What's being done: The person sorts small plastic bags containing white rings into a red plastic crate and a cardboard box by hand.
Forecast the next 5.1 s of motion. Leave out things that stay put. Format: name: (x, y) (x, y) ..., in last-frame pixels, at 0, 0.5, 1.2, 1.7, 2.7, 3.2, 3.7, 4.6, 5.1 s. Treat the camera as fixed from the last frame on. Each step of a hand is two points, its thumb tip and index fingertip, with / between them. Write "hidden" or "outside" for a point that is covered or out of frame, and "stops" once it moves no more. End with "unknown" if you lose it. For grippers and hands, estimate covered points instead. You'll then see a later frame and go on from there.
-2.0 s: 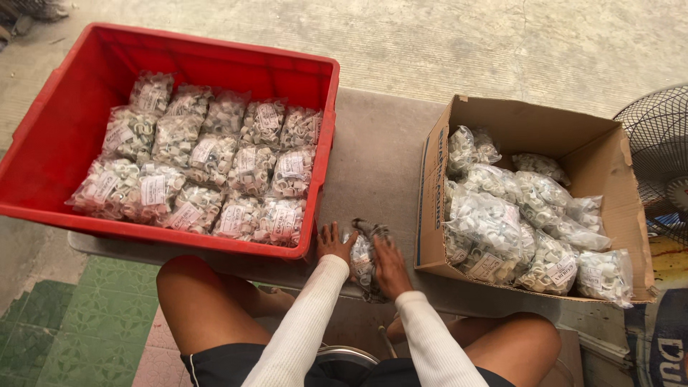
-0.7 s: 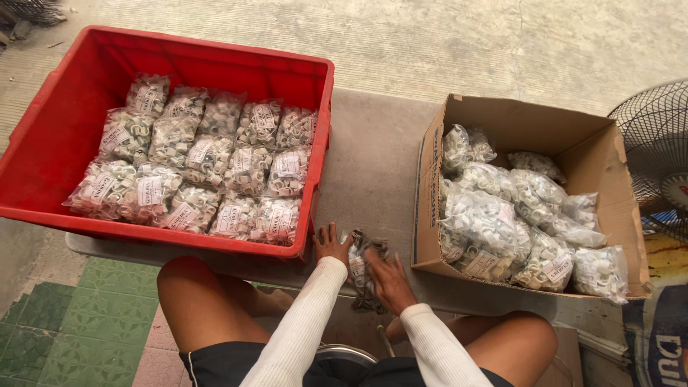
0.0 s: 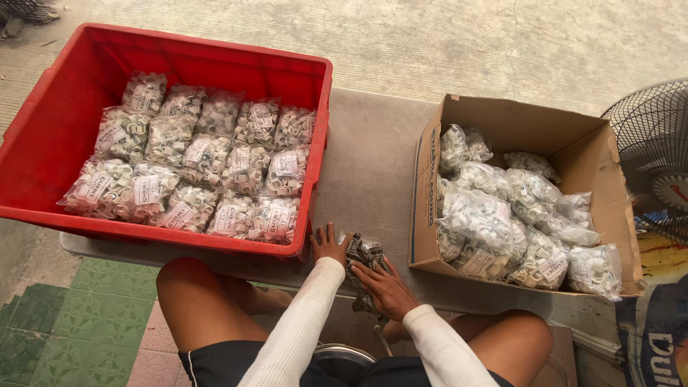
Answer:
grey checked rag: (364, 269) (365, 271) (361, 273) (363, 272) (379, 268) (373, 263) (361, 267) (372, 266) (379, 268)
left hand: (343, 264)/(351, 233) (343, 253)/(354, 236) (341, 257)/(351, 233) (343, 248)/(354, 237) (351, 264)/(344, 243) (351, 277)/(357, 237) (341, 261)/(352, 235) (346, 252)/(358, 238) (347, 254)/(354, 238)
right hand: (365, 286)/(350, 267) (364, 275)/(354, 255) (358, 292)/(345, 271) (357, 289)/(345, 269) (388, 255)/(387, 250) (366, 271)/(370, 253) (360, 289)/(352, 264) (367, 273)/(365, 250) (378, 269)/(374, 247)

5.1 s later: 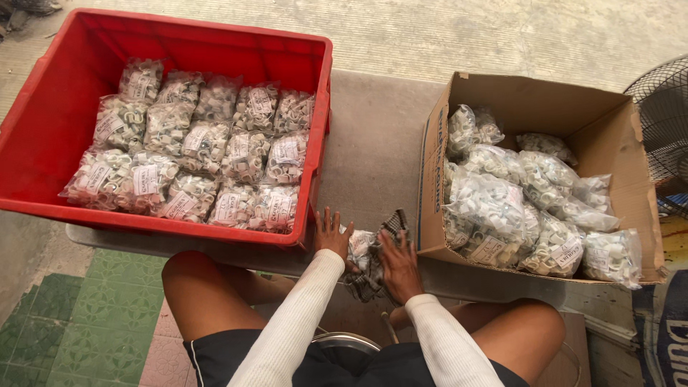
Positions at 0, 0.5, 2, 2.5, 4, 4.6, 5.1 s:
grey checked rag: (383, 256) (373, 264) (379, 259) (373, 251) (367, 263) (361, 254) (368, 283)
right hand: (381, 257)/(377, 235) (377, 258)/(375, 237) (396, 239)/(392, 224) (370, 257)/(366, 236) (363, 265)/(361, 243) (355, 278)/(340, 258) (370, 253)/(369, 230)

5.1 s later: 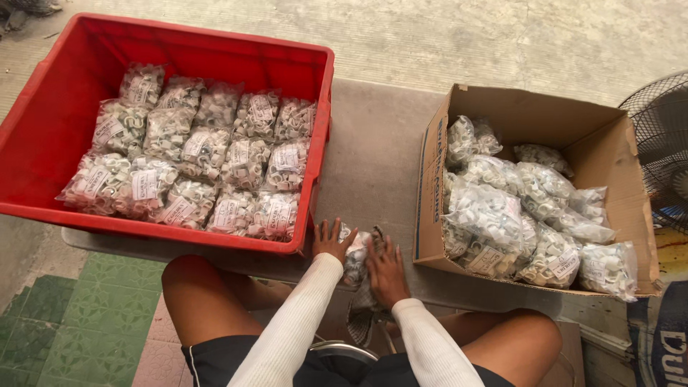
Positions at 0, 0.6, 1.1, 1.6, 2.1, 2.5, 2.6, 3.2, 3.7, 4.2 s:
grey checked rag: (365, 292) (378, 272) (365, 272) (363, 260) (371, 254) (366, 256) (366, 261) (364, 269) (369, 268) (382, 269)
left hand: (346, 250)/(360, 230) (364, 260)/(342, 232) (349, 245)/(357, 229) (347, 248)/(357, 231) (349, 251)/(358, 232) (350, 255)/(357, 231) (349, 252)/(356, 231) (349, 254)/(356, 232) (352, 264)/(357, 231) (353, 251)/(357, 230)
right hand: (368, 261)/(367, 238) (382, 265)/(378, 246) (364, 282)/(359, 252) (377, 271)/(368, 249) (383, 266)/(377, 244) (378, 267)/(373, 246) (375, 277)/(365, 260) (376, 277)/(366, 256) (379, 279)/(366, 263) (379, 263)/(381, 249)

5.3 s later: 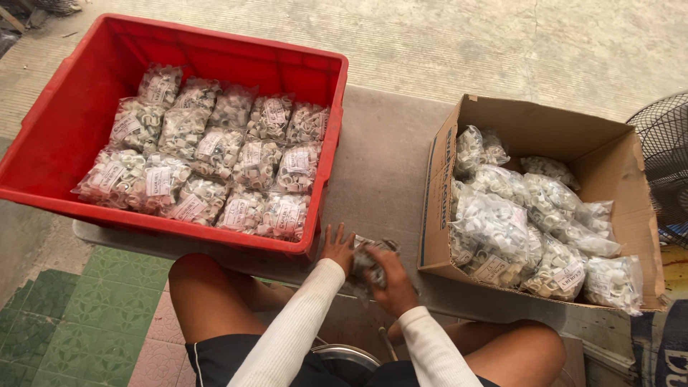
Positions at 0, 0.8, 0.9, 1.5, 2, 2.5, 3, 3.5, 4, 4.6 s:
grey checked rag: (371, 266) (373, 276) (369, 269) (373, 264) (364, 269) (362, 265) (370, 292) (381, 296) (371, 272) (365, 269)
left hand: (350, 264)/(363, 246) (348, 276)/(367, 239) (348, 269)/(366, 239) (357, 293)/(367, 239) (347, 264)/(353, 251) (351, 263)/(360, 237) (354, 271)/(364, 237) (363, 286)/(361, 237) (351, 261)/(364, 238) (352, 257)/(357, 247)
right hand: (366, 272)/(365, 248) (372, 304)/(354, 277) (378, 293)/(359, 264) (378, 293)/(371, 258) (368, 305)/(348, 280) (392, 295)/(366, 264) (388, 281)/(380, 252) (384, 293)/(381, 274) (381, 278)/(382, 258) (376, 287)/(366, 271)

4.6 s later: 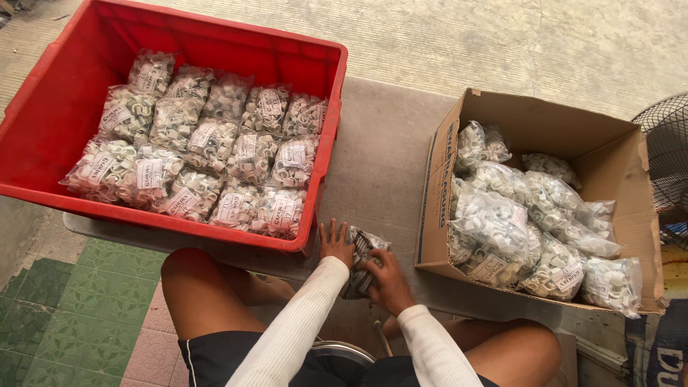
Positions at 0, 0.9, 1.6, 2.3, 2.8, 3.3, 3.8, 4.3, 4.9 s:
grey checked rag: (362, 267) (381, 263) (370, 266) (382, 268) (390, 264) (371, 276) (372, 259) (356, 260) (371, 258)
small plastic bag of white rings: (365, 245) (363, 258) (361, 257) (364, 258) (366, 261) (359, 257) (360, 256) (366, 258) (362, 252)
left hand: (349, 253)/(355, 243) (348, 259)/(365, 238) (350, 258)/(355, 245) (352, 251)/(367, 239) (350, 261)/(364, 242) (348, 249)/(353, 244) (349, 247)/(362, 240) (348, 252)/(348, 246) (353, 236)/(361, 223)
right hand: (373, 284)/(363, 268) (388, 256)/(395, 242) (386, 269)/(371, 248) (386, 271)/(386, 237) (394, 251)/(400, 230) (387, 274)/(378, 243) (375, 268)/(382, 245) (356, 285)/(357, 259) (378, 300)/(370, 258)

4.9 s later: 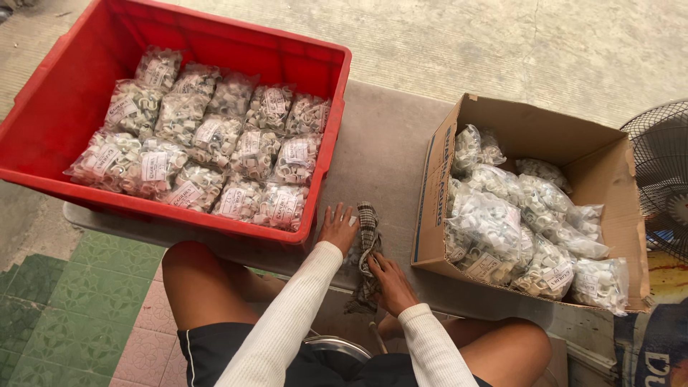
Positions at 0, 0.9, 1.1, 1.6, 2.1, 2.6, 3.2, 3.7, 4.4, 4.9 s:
grey checked rag: (368, 256) (364, 259) (363, 254) (362, 254) (384, 254) (377, 258) (367, 261) (375, 254) (369, 264) (372, 258)
small plastic bag of white rings: (358, 250) (351, 241) (354, 246) (361, 259) (359, 261) stops
left hand: (350, 234)/(358, 222) (347, 251)/(361, 236) (344, 251)/(349, 242) (348, 250)/(358, 240) (347, 255)/(369, 239) (345, 255)/(366, 238) (348, 252)/(365, 238) stops
right hand: (374, 297)/(367, 256) (359, 291)/(366, 283) (377, 278)/(365, 246) (359, 267)/(367, 262) (384, 249)/(389, 246) (372, 258)/(378, 249) (352, 283)/(363, 262) (357, 276)/(368, 254) (367, 286)/(368, 268) (371, 272)/(371, 253)

